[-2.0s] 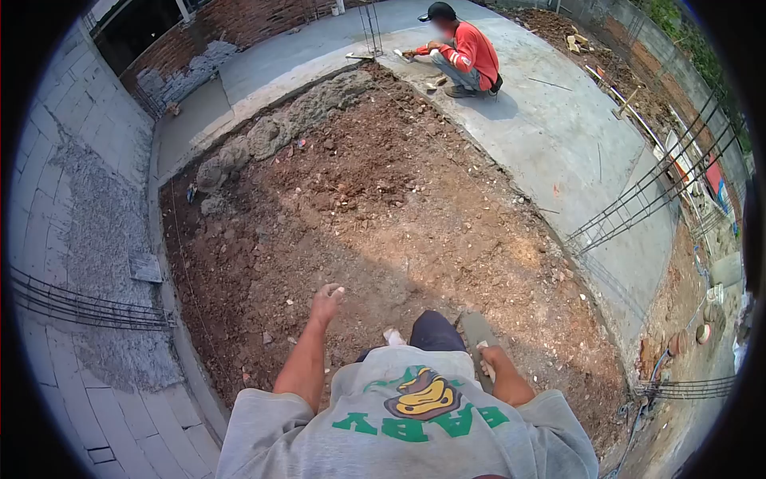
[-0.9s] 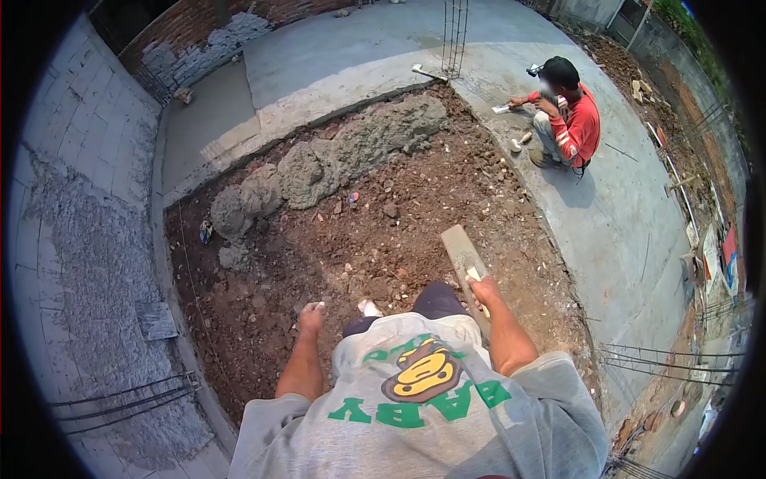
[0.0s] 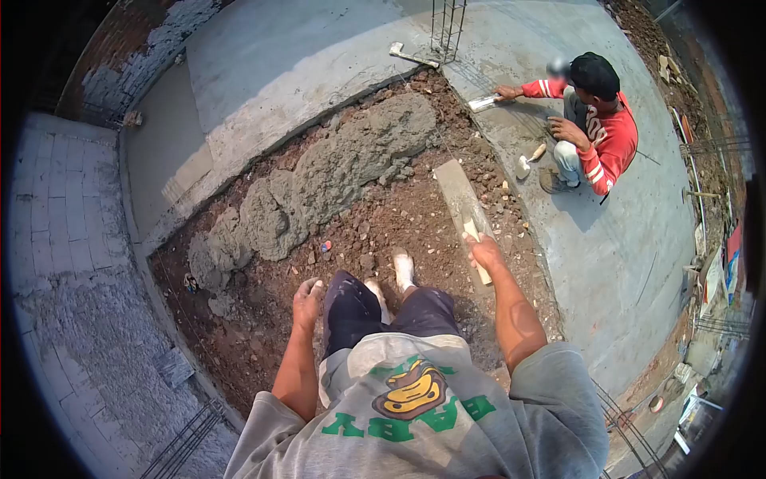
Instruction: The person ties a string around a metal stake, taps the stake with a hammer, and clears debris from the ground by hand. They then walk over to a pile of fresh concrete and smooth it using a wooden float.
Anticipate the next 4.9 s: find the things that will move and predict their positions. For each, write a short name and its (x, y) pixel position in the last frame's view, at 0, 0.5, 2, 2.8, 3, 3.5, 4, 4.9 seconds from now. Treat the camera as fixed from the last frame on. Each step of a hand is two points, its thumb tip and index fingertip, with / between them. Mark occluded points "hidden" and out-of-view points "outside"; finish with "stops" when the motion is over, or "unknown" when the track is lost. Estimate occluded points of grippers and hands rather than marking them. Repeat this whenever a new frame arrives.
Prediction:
wooden float: (467, 220) (470, 193) (469, 164) (423, 109) (422, 102) (425, 119) (417, 101) (450, 133)
left hand: (321, 284)/(321, 281) (352, 195)/(349, 199) (430, 136)/(427, 131) (373, 115)/(367, 112) (374, 112)/(367, 111) (357, 100)/(349, 95) (347, 88)/(337, 83) (348, 88)/(337, 83)
right hand: (466, 237)/(479, 239) (468, 201)/(484, 205) (465, 183)/(473, 180) (430, 118)/(439, 115) (424, 106)/(434, 106) (432, 126)/(442, 125) (424, 109)/(433, 105) (452, 136)/(461, 139)

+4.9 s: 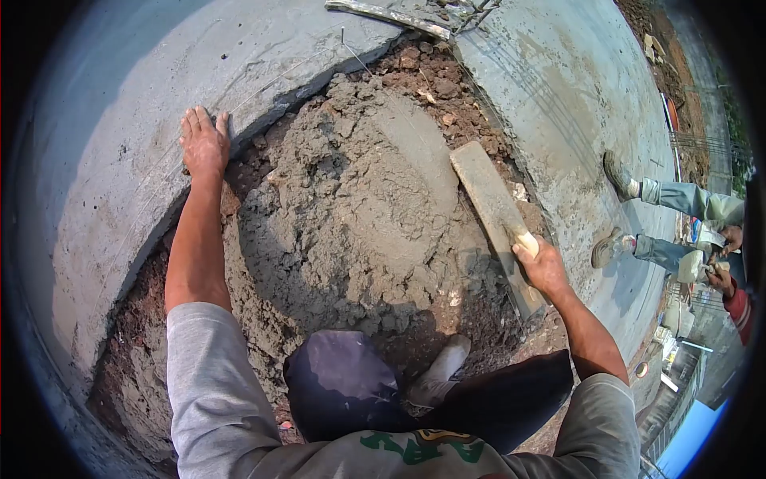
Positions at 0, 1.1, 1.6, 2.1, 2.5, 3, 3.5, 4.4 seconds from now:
wooden float: (500, 228) (358, 250) (385, 163) (399, 132) (427, 178) (413, 176) (456, 244) (376, 294)
right hand: (513, 246)/(524, 241) (385, 251)/(401, 245) (390, 164)/(411, 165) (414, 156)/(439, 148) (449, 201)/(466, 193) (437, 197)/(454, 188) (492, 288)/(496, 271) (388, 313)/(389, 287)

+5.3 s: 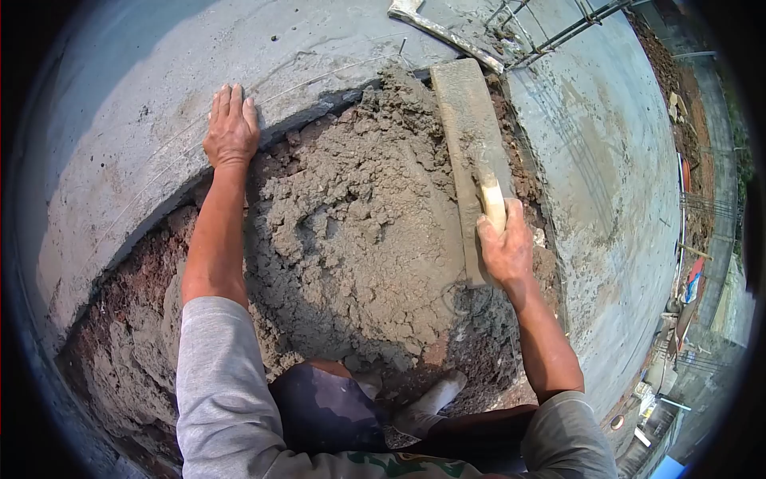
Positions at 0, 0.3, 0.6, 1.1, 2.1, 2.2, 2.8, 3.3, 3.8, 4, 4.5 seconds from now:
wooden float: (476, 170) (431, 143) (441, 151) (451, 195) (430, 236) (425, 197) (480, 266) (446, 120) (441, 173) (470, 248) (436, 110)
right hand: (476, 217)/(495, 202) (446, 167)/(468, 160) (457, 169)/(477, 165) (476, 229)/(493, 218) (456, 271)/(472, 255) (451, 239)/(471, 224) (487, 296)/(500, 290) (478, 157)/(493, 142) (487, 201)/(491, 185) (506, 268)/(512, 252) (469, 147)/(480, 132)

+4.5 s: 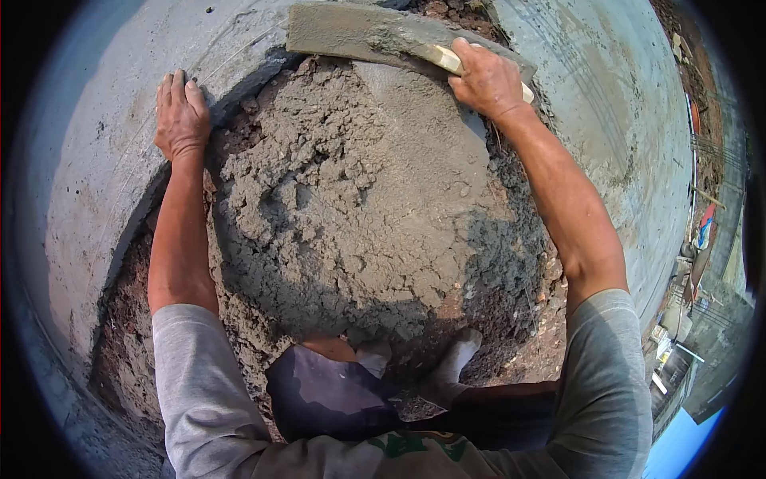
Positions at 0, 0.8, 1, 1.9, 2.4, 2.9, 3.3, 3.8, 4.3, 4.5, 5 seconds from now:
wooden float: (409, 43) (406, 259) (402, 276) (470, 307) (470, 307) (455, 301) (458, 311) (398, 336) (521, 342) (534, 311) (503, 304)
left hand: (190, 85)/(178, 71) (195, 78)/(178, 69) (214, 75)/(191, 72) (467, 281)/(463, 260) (493, 294)/(487, 273) (415, 319)/(406, 300) (306, 354)/(281, 336) (322, 338)/(283, 317) (438, 350)/(429, 323) (437, 332)/(425, 307) (487, 288)/(482, 268)
right hand: (454, 79)/(464, 60) (433, 306)/(442, 290) (422, 322)/(428, 303) (542, 322)/(544, 318) (550, 337)/(555, 330) (471, 339)/(468, 328) (458, 357)/(462, 347) (396, 360)/(398, 356) (507, 368)/(511, 353) (523, 346)/(536, 338) (511, 343)/(516, 335)

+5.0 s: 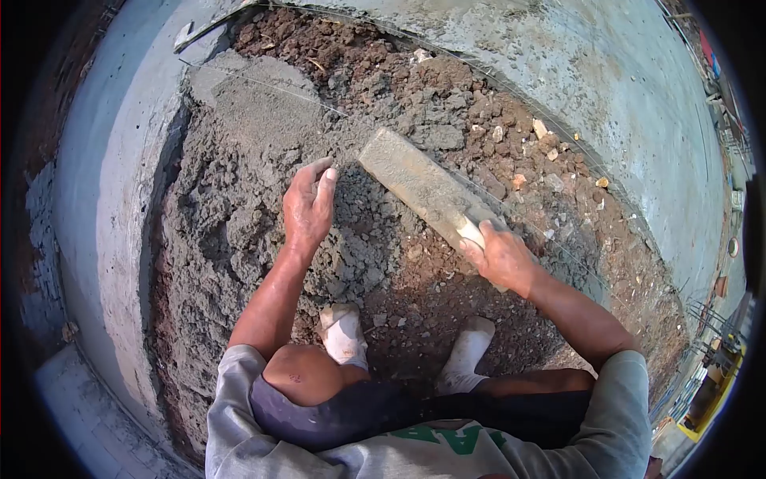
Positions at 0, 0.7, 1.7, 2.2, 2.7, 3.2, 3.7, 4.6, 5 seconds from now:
wooden float: (445, 204) (446, 199) (294, 249) (321, 268) (439, 104) (429, 133) (361, 146) (378, 165) (449, 240)
left hand: (332, 174)/(328, 162) (256, 225)/(252, 213) (194, 323)/(184, 315) (186, 325)/(176, 313) (210, 299)/(200, 285) (228, 226)/(223, 214) (233, 204)/(231, 194) (246, 218)/(242, 206) (289, 214)/(284, 198)
right hand: (467, 242)/(485, 233) (467, 212)/(467, 227) (312, 270)/(311, 246) (310, 288)/(317, 276) (429, 158)/(437, 134) (443, 129)/(449, 149) (369, 152)/(394, 146) (379, 168)/(403, 165) (488, 238)/(499, 227)

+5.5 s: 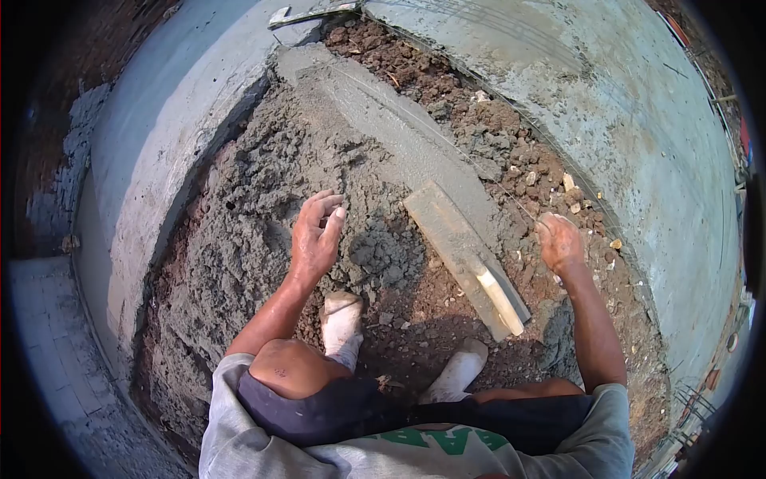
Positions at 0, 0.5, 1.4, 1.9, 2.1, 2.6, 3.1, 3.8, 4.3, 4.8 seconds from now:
wooden float: (469, 259) (468, 256) (369, 102) (348, 86) (416, 143) (394, 128) (422, 152) (434, 162) (337, 108) (428, 148)
left hand: (342, 211)/(339, 199) (347, 210)/(344, 199) (270, 233)/(269, 225) (269, 245)/(268, 238) (298, 218)/(298, 210) (298, 215)/(299, 206) (292, 226)/(294, 220) (312, 232)/(313, 221) (277, 234)/(282, 229) (359, 197)/(365, 187)
right hand: (538, 229)/(540, 225) (484, 279)/(500, 271) (358, 96)/(379, 89) (341, 84)/(357, 74) (426, 143)/(439, 132) (400, 132)/(416, 121) (433, 163)/(446, 149) (439, 164)/(457, 157) (336, 108)/(351, 93) (436, 159)/(451, 147)

